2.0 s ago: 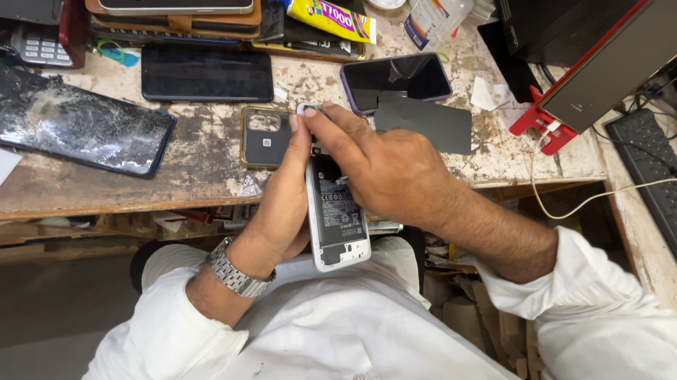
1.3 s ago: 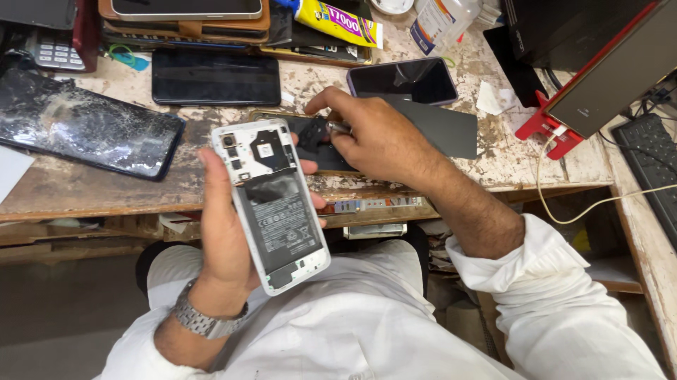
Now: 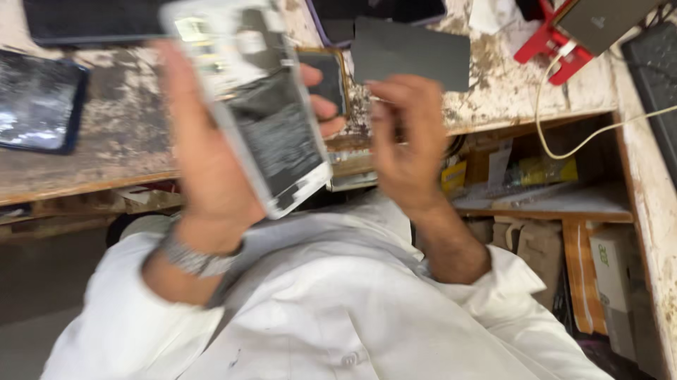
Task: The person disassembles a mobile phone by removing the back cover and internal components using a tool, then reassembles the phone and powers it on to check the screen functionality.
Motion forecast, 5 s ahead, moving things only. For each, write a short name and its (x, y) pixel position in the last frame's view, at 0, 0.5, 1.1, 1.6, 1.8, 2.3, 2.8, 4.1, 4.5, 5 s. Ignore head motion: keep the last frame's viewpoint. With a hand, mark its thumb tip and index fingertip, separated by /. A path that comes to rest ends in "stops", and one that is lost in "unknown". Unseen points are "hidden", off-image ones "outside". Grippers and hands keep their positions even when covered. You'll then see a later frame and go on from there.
white smartphone with exposed battery: (250, 100) (93, 127) (198, 69) (259, 255) (206, 287) (227, 290) (249, 293) (143, 124) (103, 214) (185, 84)
left hand: (147, 58)/(269, 67) outside/(138, 121) (96, 48)/(223, 37) (214, 220)/(278, 226) (139, 258)/(233, 227) (101, 250)/(214, 213) (52, 232)/(190, 190) outside/(145, 58) (7, 179)/(121, 118) (8, 31)/(190, 3)
right hand: (383, 108)/(375, 95) (394, 213)/(391, 210) (331, 203)/(327, 201) (365, 185)/(364, 184) (369, 154)/(369, 155) (359, 158)/(358, 148) (343, 249)/(348, 241) (456, 130)/(457, 114) (460, 114)/(463, 86) (433, 98)/(436, 52)

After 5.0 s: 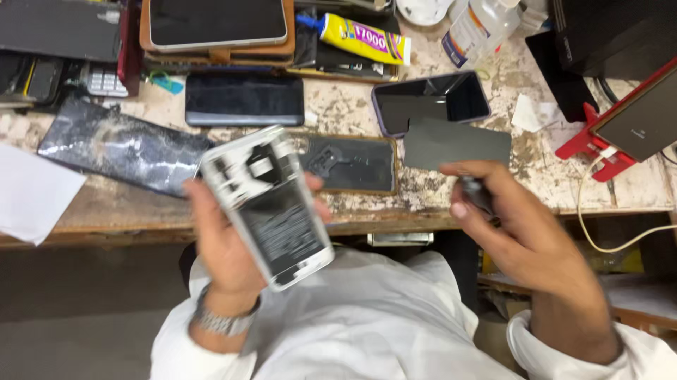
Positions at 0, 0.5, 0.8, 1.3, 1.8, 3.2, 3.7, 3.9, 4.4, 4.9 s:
white smartphone with exposed battery: (267, 208) (310, 203) (313, 207) (320, 214) (327, 214) (321, 218) (342, 221) stops
small silver precision screwdriver: (476, 193) (419, 186) (361, 193) (342, 182) (357, 181) (398, 159) (405, 182) (366, 193) (365, 194) (351, 195)
left hand: (173, 189)/(276, 153) (252, 160)/(335, 158) (252, 165)/(336, 159) (270, 169)/(346, 178) (282, 167)/(357, 183) (269, 169)/(345, 165) (294, 167)/(371, 170) (295, 167)/(368, 177) (297, 171)/(362, 176) (300, 171)/(366, 183)
right hand: (461, 212)/(462, 174) (416, 199)/(419, 175) (378, 204)/(378, 188) (357, 198)/(354, 176) (355, 200)/(353, 166) (415, 174)/(404, 161) (413, 199)/(409, 184) (381, 201)/(375, 185) (362, 203)/(362, 181) (365, 204)/(360, 185)

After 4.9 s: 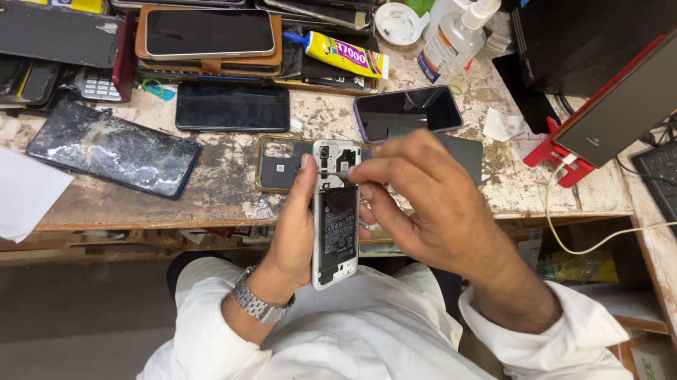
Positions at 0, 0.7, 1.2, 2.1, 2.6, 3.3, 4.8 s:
white smartphone with exposed battery: (336, 212) (332, 204) (327, 202) (329, 203) (329, 202) (320, 208) (300, 153)
small silver precision screwdriver: (354, 175) (354, 170) (363, 167) (368, 165) (367, 158) (399, 163) (412, 191)
left hand: (300, 158)/(361, 175) (296, 150)/(356, 165) (294, 150)/(352, 164) (293, 150)/(351, 160) (299, 146)/(354, 162) (278, 154)/(341, 156) (244, 136)/(332, 129)
right hand: (365, 185)/(364, 165) (352, 182)/(358, 151) (366, 175)/(363, 154) (363, 173)/(373, 141) (363, 166)/(365, 140) (404, 169)/(396, 155) (415, 195)/(423, 183)

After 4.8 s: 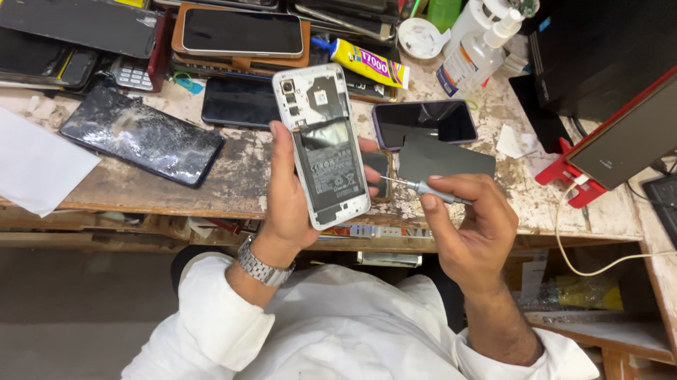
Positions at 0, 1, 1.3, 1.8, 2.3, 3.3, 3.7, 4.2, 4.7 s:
white smartphone with exposed battery: (322, 146) (314, 137) (314, 135) (315, 129) (316, 129) (351, 145) (323, 128) (319, 126) (316, 126)
small silver precision screwdriver: (427, 190) (379, 192) (386, 191) (398, 182) (403, 182) (410, 187) (398, 200) (389, 196) (394, 190)
left hand: (271, 125)/(354, 125) (272, 126)/(344, 121) (275, 124)/(344, 120) (278, 123)/(343, 116) (278, 121)/(345, 116) (326, 122)/(375, 136) (284, 108)/(351, 112) (278, 105)/(348, 112) (276, 113)/(344, 110)
right hand: (429, 194)/(439, 183) (390, 203)/(397, 191) (392, 203)/(398, 185) (397, 192)/(406, 166) (399, 188)/(405, 157) (416, 199)/(409, 181) (409, 209)/(409, 197) (393, 201)/(398, 188) (393, 203)/(393, 176)

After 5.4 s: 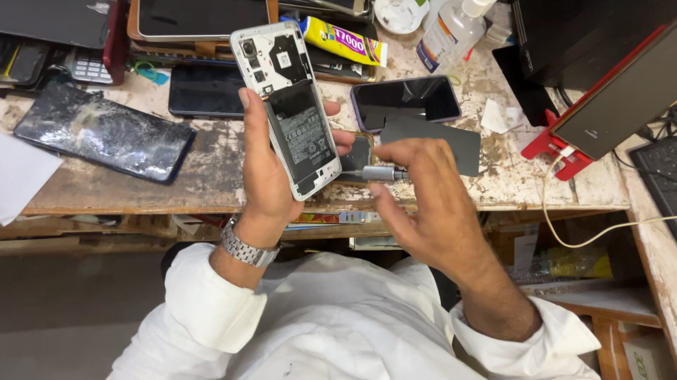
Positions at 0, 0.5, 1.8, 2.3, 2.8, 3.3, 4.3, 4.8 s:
white smartphone with exposed battery: (287, 110) (285, 110) (316, 130) (311, 119) (300, 113) (299, 111) (296, 105) (295, 106)
small silver precision screwdriver: (376, 173) (372, 173) (383, 172) (385, 194) (371, 187) (362, 183) (368, 178) (368, 180)
left hand: (239, 100)/(317, 94) (240, 98)/(315, 93) (275, 107)/(336, 112) (272, 94)/(343, 103) (255, 94)/(326, 90) (255, 89)/(326, 90) (257, 84)/(325, 88) (252, 86)/(321, 88)
right hand: (372, 187)/(376, 153) (370, 184)/(375, 162) (383, 179)/(385, 164) (387, 199)/(390, 186) (374, 197)/(377, 183) (372, 195)/(371, 180) (374, 186)/(378, 156) (371, 185)/(373, 173)

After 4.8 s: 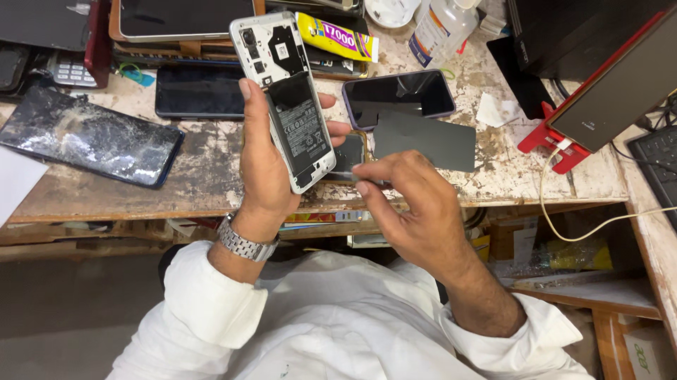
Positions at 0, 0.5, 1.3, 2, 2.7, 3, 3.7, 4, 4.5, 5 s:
white smartphone with exposed battery: (284, 101) (330, 126) (297, 114) (300, 115) (288, 103) (287, 106) (293, 102) (297, 115) (309, 134) (299, 116)
small silver precision screwdriver: (361, 176) (370, 164) (362, 186) (352, 183) (358, 175) (357, 174) (361, 174) (369, 184) (378, 168) (364, 193)
left hand: (237, 82)/(310, 82) (294, 104)/(349, 113) (251, 92)/(328, 93) (259, 96)/(329, 98) (244, 83)/(315, 86) (243, 88)/(314, 85) (249, 89)/(320, 85) (256, 97)/(326, 93) (268, 113)/(330, 115) (257, 90)/(327, 95)
right hand: (364, 182)/(365, 169) (380, 176)/(374, 163) (360, 195)/(365, 179) (350, 185)/(357, 165) (371, 179)/(366, 159) (365, 180)/(362, 157) (367, 175)/(364, 154) (380, 187)/(373, 172) (384, 178)/(378, 161) (371, 201)/(372, 185)

